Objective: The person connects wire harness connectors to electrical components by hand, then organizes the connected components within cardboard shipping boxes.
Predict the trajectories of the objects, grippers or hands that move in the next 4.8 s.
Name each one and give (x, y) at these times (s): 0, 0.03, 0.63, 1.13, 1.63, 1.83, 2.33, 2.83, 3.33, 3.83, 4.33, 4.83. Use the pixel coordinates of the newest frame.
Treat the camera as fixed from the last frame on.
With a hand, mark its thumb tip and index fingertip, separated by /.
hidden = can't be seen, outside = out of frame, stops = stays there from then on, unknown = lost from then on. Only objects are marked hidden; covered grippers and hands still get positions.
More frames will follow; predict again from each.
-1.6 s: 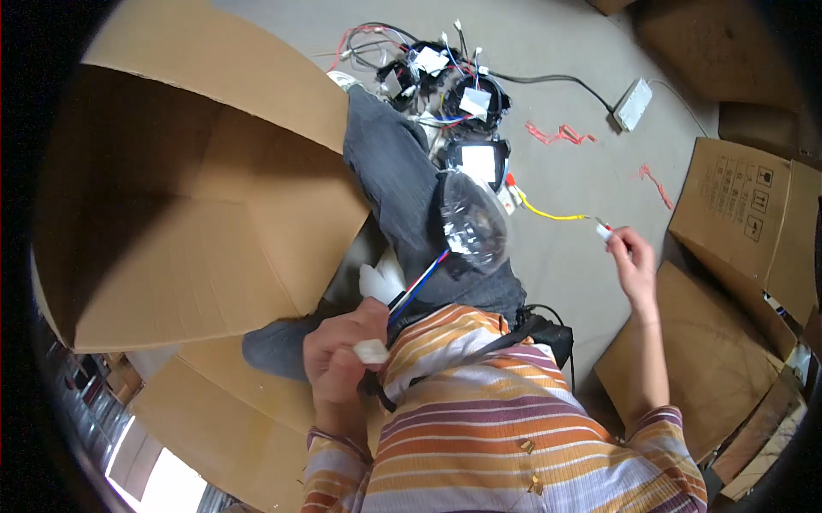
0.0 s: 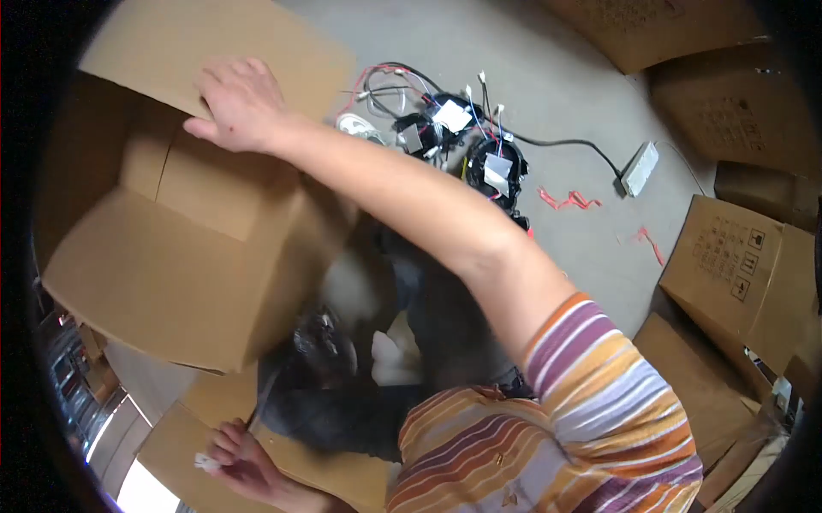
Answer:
large open cardboard box: (193, 192) (196, 190) (180, 161) stops
black headlight with wire harness: (324, 344) (325, 337) (255, 309) (315, 338) (320, 306) (315, 323) (335, 430) (338, 320) (344, 269) (339, 257) (341, 260) (365, 261)
black headlight with white label: (499, 242) (499, 242) (499, 242) (493, 238) (497, 207) (496, 223) (408, 369) (308, 350) (300, 242) (301, 257) (302, 260) (322, 252)
left hand: (213, 465)/(233, 463) (205, 471)/(225, 466) (133, 408)/(144, 403) (209, 392)/(226, 393) (234, 377)/(252, 383) (241, 384)/(256, 380) (433, 465)/(396, 424) (183, 445)/(207, 441) (231, 332)/(244, 334) (251, 314)/(261, 316) (270, 324)/(271, 329) (283, 320)/(289, 326)
right hand: (207, 119)/(220, 77) (209, 123)/(221, 82) (474, 285)/(470, 274) (486, 234)/(487, 229) (481, 225)/(483, 224) (503, 225)/(504, 228) (415, 461)/(415, 450) (316, 438)/(278, 410) (498, 129)/(511, 130) (494, 126)/(511, 116) (480, 114)/(478, 122) (453, 112)/(453, 114)

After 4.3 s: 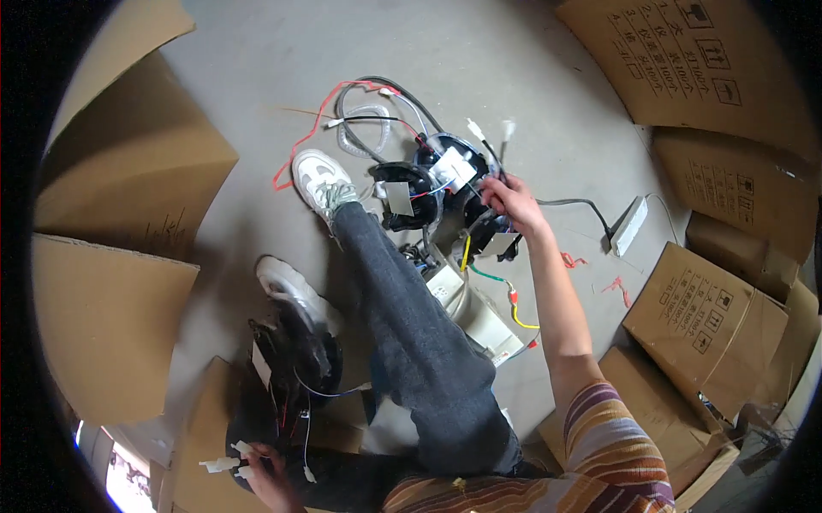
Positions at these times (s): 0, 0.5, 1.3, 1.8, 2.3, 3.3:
black headlight with wire harness: (315, 357) (345, 361) (343, 349) (350, 370) (308, 427) outside
black headlight with white label: (270, 363) (292, 353) (290, 344) (297, 363) (253, 440) outside
bunch of black headlights with wires: (452, 195) (445, 193) (448, 191) (499, 200) (647, 337) (609, 426)
left hand: (257, 449)/(255, 446) (270, 444)/(276, 444) (269, 441)/(279, 442) (274, 452)/(283, 448) outside outside
right hand: (490, 177)/(485, 187) (452, 164)/(449, 165) (466, 163)/(468, 162) (562, 185)/(553, 183) (709, 310)/(697, 296) (690, 395)/(681, 387)

